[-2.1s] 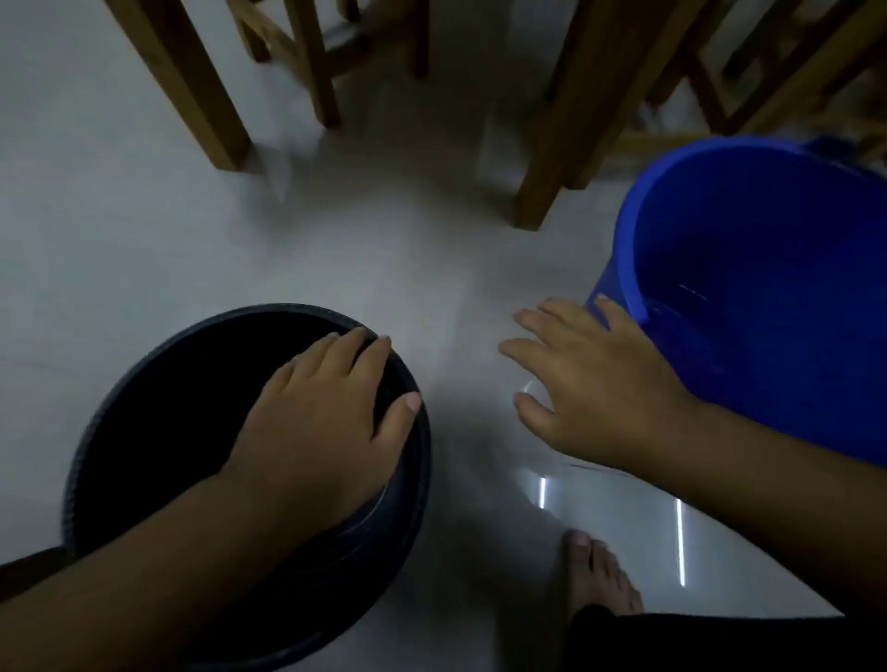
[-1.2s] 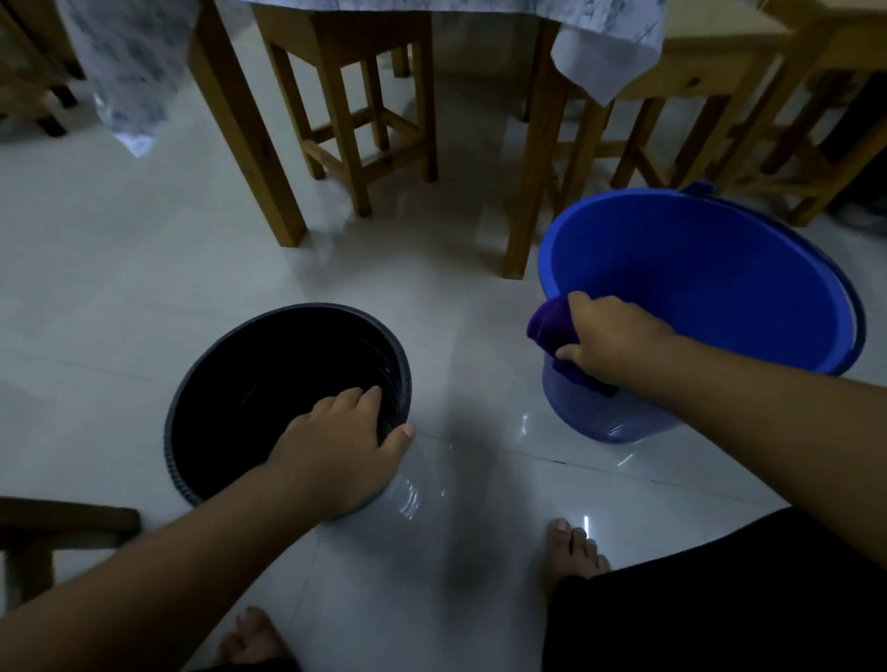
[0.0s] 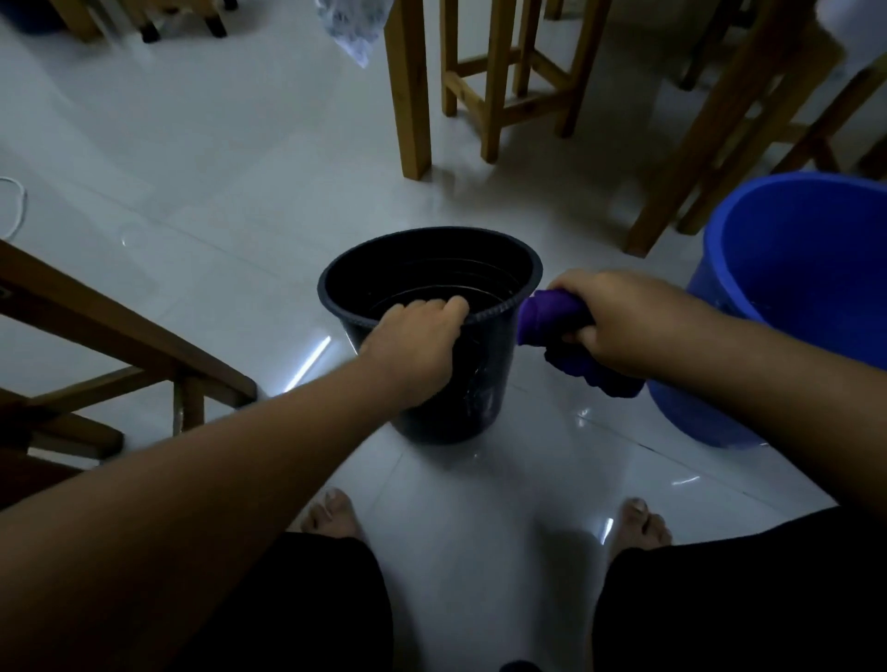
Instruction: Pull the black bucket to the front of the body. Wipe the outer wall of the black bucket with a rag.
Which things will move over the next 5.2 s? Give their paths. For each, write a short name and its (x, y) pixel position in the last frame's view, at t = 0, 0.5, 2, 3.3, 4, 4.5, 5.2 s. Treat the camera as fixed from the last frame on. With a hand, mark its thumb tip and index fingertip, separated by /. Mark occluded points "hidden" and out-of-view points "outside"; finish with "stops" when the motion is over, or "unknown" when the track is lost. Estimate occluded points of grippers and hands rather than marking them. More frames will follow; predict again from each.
black plastic bucket: (437, 335) (457, 424) (445, 420) (446, 421) (441, 420) (434, 423) (441, 424)
purple rag: (568, 339) (541, 351) (467, 395) (462, 411) (463, 410) (451, 399) (450, 458)
left hand: (451, 330)/(454, 327) (443, 343)/(456, 299) (426, 359)/(434, 304) (419, 364)/(429, 309) (422, 357)/(417, 313) (424, 348)/(412, 314) (424, 347)/(414, 319)
right hand: (563, 330)/(545, 307) (553, 347)/(530, 334) (440, 434)/(448, 376) (448, 456)/(442, 389) (438, 455)/(442, 389) (433, 443)/(435, 377) (443, 516)/(422, 451)

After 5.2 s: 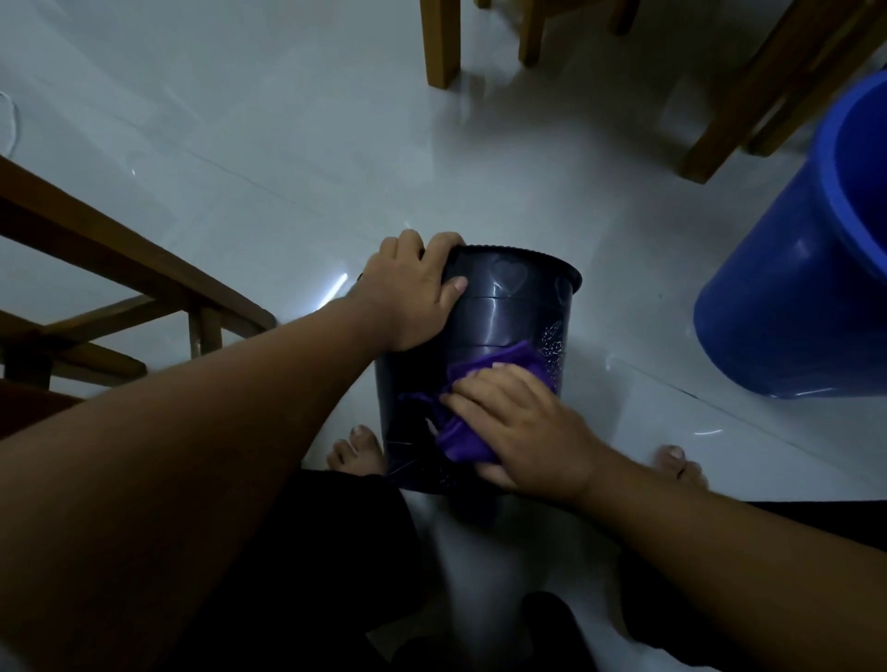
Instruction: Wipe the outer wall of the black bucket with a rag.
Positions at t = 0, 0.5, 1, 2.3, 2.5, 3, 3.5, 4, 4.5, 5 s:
black plastic bucket: (471, 364) (468, 363) (463, 362) (457, 360) (458, 358) (456, 359) (453, 359) (449, 362) stops
purple rag: (485, 400) (484, 407) (479, 394) (487, 386) (482, 372) (483, 372) (480, 400) (475, 409) (472, 411) (468, 400)
left hand: (459, 278)/(446, 246) (455, 277)/(445, 243) (447, 274)/(436, 243) (452, 274)/(433, 241) (452, 277)/(434, 242) (439, 281)/(425, 243) (455, 278)/(451, 226) (436, 276)/(425, 247) (435, 272)/(414, 247) (429, 280)/(409, 256)
right hand: (477, 461)/(455, 392) (479, 468)/(453, 401) (477, 453)/(453, 385) (478, 446)/(457, 374) (479, 422)/(458, 354) (477, 419)/(458, 354) (474, 460)/(448, 395) (466, 467)/(443, 399) (462, 468)/(442, 401) (461, 461)/(437, 391)

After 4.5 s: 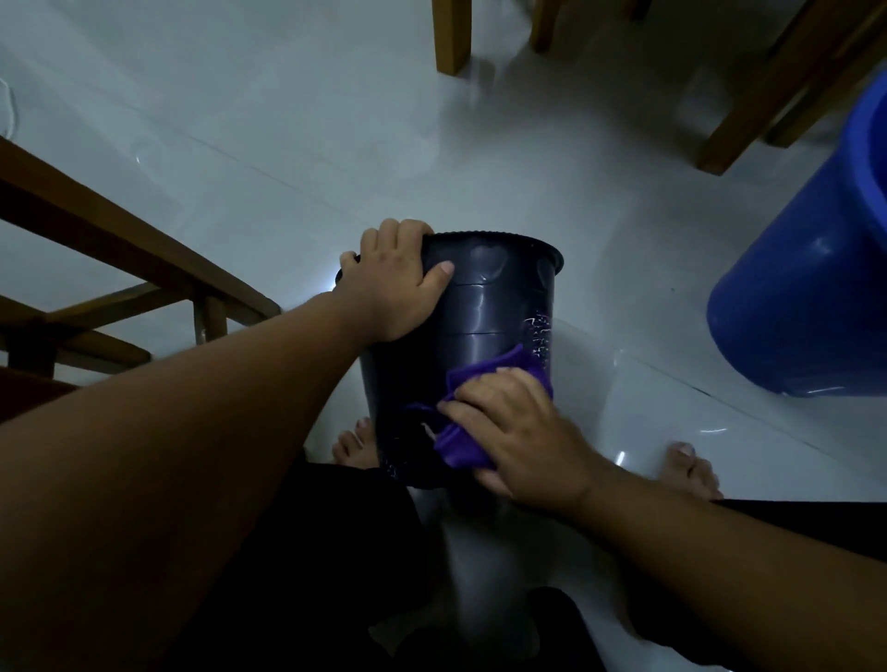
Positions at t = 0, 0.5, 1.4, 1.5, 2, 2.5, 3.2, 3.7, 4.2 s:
black plastic bucket: (456, 355) (456, 362) (467, 348) (469, 343) (471, 346) (474, 349) (466, 348) stops
purple rag: (482, 405) (478, 394) (484, 340) (491, 335) (489, 307) (491, 302) (492, 367) (485, 332) (499, 319)
left hand: (445, 262)/(424, 236) (439, 270)/(419, 245) (429, 248)/(413, 243) (434, 250)/(423, 229) (462, 266)/(441, 224) (455, 275)/(435, 233) (463, 261)/(454, 219) (461, 268)/(439, 233) (457, 266)/(434, 229)
right hand: (471, 462)/(451, 394) (470, 456)/(446, 384) (473, 398)/(458, 335) (479, 388)/(468, 326) (476, 357)/(472, 295) (486, 339)/(489, 278) (476, 422)/(466, 351) (465, 379)/(471, 317) (486, 358)/(497, 298)

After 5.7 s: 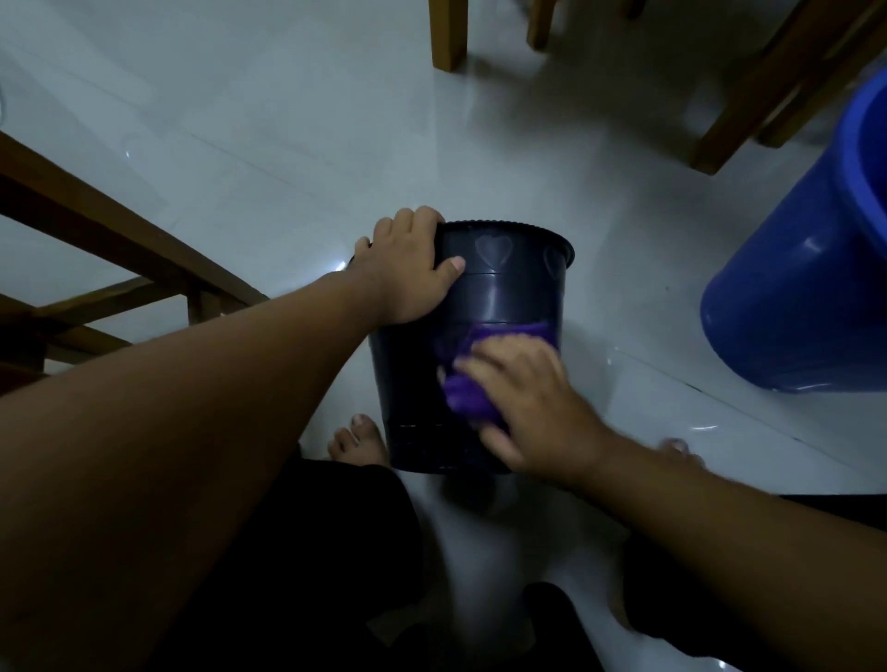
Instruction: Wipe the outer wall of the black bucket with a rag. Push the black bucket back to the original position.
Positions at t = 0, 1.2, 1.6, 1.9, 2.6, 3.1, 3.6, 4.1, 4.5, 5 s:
black plastic bucket: (467, 344) (457, 344) (449, 342) (455, 340) (455, 341) (462, 340) (459, 360) (477, 335) (480, 269) (476, 255)
purple rag: (491, 371) (485, 375) (484, 334) (480, 310) (477, 361) (494, 320) (548, 333) (592, 321) (599, 301) (621, 345)
left hand: (458, 258)/(435, 225) (459, 249)/(436, 227) (448, 248)/(422, 227) (454, 247)/(432, 224) (456, 247)/(430, 226) (465, 244)/(456, 218) (452, 267)/(447, 232) (519, 247)/(512, 207) (552, 251)/(551, 210) (525, 335)/(538, 305)
right hand: (475, 421)/(465, 355) (473, 420)/(465, 354) (466, 378)/(466, 314) (468, 346)/(472, 286) (464, 408)/(453, 344) (477, 354)/(486, 292) (505, 358)/(545, 317) (568, 291)/(580, 295) (582, 262)/(597, 273) (573, 310)/(621, 304)

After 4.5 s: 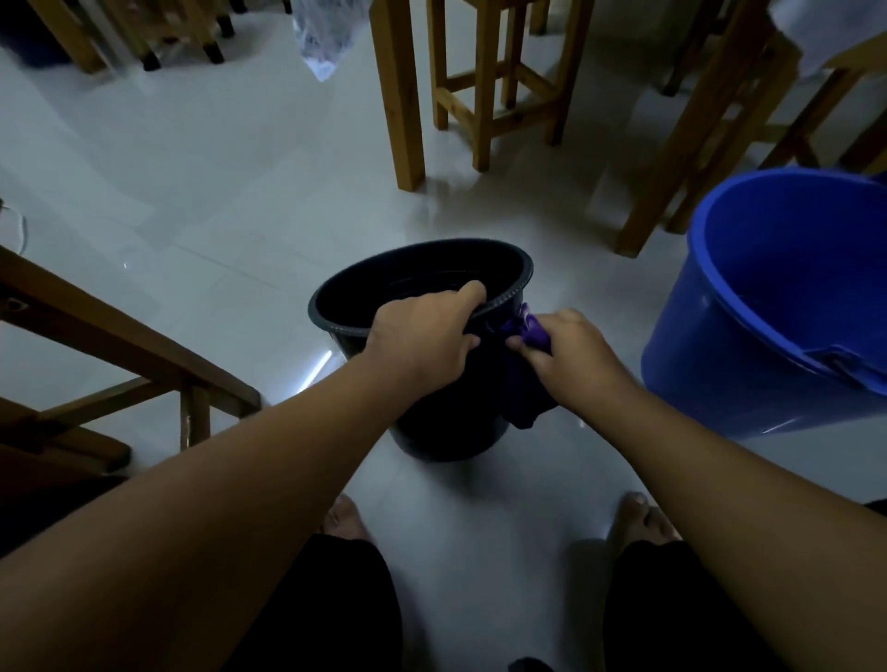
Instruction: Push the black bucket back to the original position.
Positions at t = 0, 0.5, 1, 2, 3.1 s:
purple rag: (528, 369) (551, 404) (603, 434) (713, 307) hidden
left hand: (481, 332)/(475, 302) (473, 401)/(481, 376) (517, 452)/(496, 401) (641, 312)/(615, 280) (606, 310)/(575, 279)
right hand: (509, 338)/(524, 346) (509, 378)/(547, 370) (543, 368)/(579, 384) (701, 249)/(717, 276) (665, 279)/(701, 217)

